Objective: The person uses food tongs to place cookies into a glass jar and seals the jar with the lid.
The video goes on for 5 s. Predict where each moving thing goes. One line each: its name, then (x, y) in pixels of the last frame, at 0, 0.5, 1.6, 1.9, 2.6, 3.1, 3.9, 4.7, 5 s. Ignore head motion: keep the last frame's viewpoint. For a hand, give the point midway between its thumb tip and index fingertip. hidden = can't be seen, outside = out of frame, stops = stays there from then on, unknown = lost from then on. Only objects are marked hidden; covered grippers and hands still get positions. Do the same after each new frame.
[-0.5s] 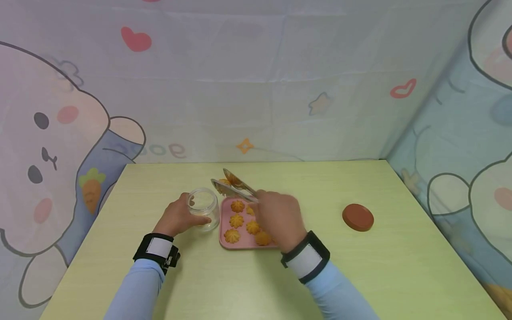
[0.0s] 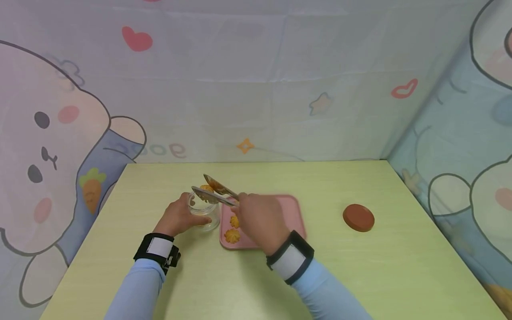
metal food tongs: (218, 193) (219, 194) (266, 194) (276, 198) (290, 211) (288, 214) (290, 216) stops
golden swirl cookie: (207, 189) (212, 217) stops
right hand: (247, 207) (248, 209) (283, 203) (290, 205) (306, 224) (306, 227) stops

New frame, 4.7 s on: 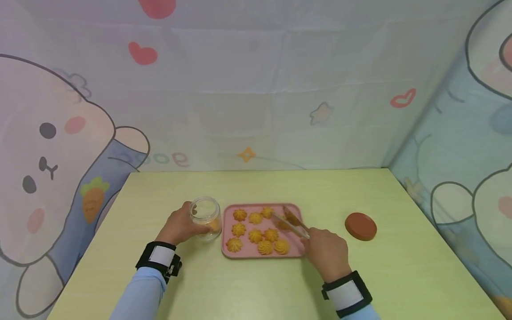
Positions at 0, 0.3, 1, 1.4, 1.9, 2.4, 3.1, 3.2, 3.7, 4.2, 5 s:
metal food tongs: (293, 224) (293, 224) (294, 220) (291, 213) (278, 205) (257, 196) (223, 198) (221, 199) (215, 205) (217, 203) (230, 196)
golden swirl cookie: (285, 222) (285, 222) (285, 218) (281, 212) (267, 202) (247, 193) (214, 195) (212, 196) (207, 203) (210, 202) (206, 218)
right hand: (309, 236) (310, 237) (310, 233) (308, 227) (293, 214) (279, 212) (251, 214) (249, 215) (245, 218) (247, 217) (258, 213)

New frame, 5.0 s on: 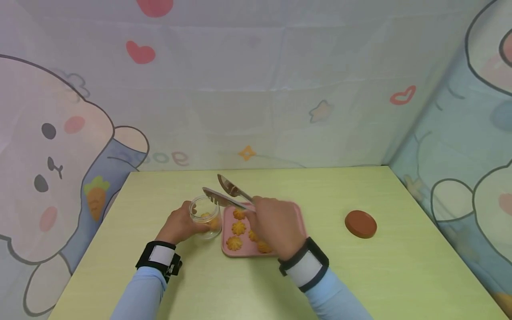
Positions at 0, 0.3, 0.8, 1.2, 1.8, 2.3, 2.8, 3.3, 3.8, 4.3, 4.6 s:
metal food tongs: (230, 195) (248, 190) (272, 189) (279, 197) (279, 205) (276, 209) (275, 212) (275, 212) (284, 214) stops
golden swirl cookie: (267, 211) (267, 211) (267, 211) (267, 211) (267, 211) (267, 211) (269, 210) (269, 209) (277, 212) stops
right hand: (259, 212) (270, 207) (290, 206) (298, 213) (296, 219) (294, 224) (293, 226) (293, 227) (299, 230) (303, 226) (302, 225)

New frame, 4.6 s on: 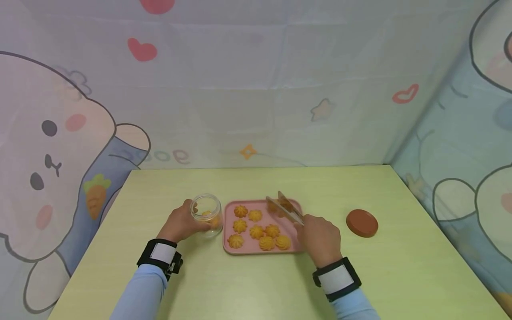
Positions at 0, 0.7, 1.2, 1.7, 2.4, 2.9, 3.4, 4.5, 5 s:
metal food tongs: (286, 209) (287, 209) (281, 202) (260, 189) (219, 197) (228, 196) (254, 196) (294, 219) (289, 227)
golden swirl cookie: (278, 207) (278, 205) (272, 198) (250, 186) (207, 193) (208, 213) stops
right hand: (303, 224) (303, 223) (298, 216) (280, 206) (248, 213) (255, 214) (271, 208) (310, 231) (305, 237)

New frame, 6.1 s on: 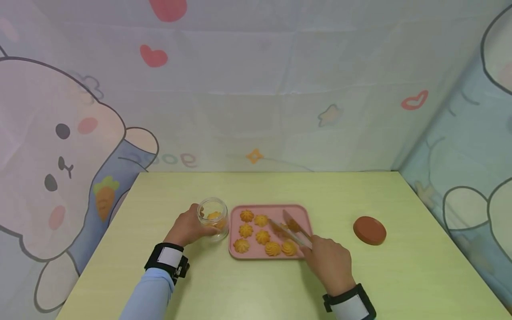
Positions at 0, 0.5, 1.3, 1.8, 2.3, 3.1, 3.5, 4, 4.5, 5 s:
metal food tongs: (292, 230) (292, 230) (294, 226) (294, 224) (291, 218) (281, 207) (270, 199) (242, 194) (225, 201) (239, 200)
golden swirl cookie: (282, 229) (284, 228) (284, 223) (283, 221) (281, 213) (270, 202) (258, 195) (230, 190) (216, 199) (214, 215)
right hand: (309, 245) (308, 244) (309, 238) (310, 236) (308, 231) (298, 219) (288, 212) (266, 210) (254, 217) (266, 218)

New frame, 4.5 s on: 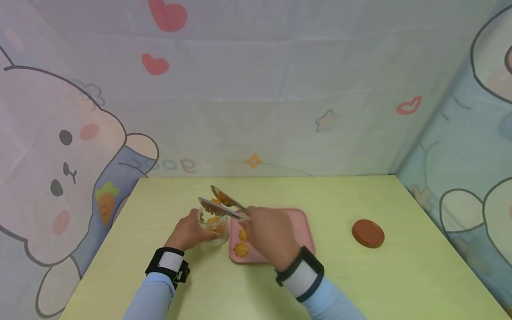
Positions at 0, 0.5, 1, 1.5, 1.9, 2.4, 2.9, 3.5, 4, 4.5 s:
metal food tongs: (226, 204) (239, 204) (269, 210) (291, 221) (297, 232) (305, 242) (304, 246) (300, 234) stops
golden swirl cookie: (216, 203) (214, 219) stops
golden swirl cookie: (289, 251) (289, 251) (289, 251) (289, 251) (289, 251) (289, 251) (290, 249) (288, 234) stops
right hand: (254, 220) (266, 221) (288, 225) (307, 232) (315, 243) (322, 254) (322, 256) (316, 247) stops

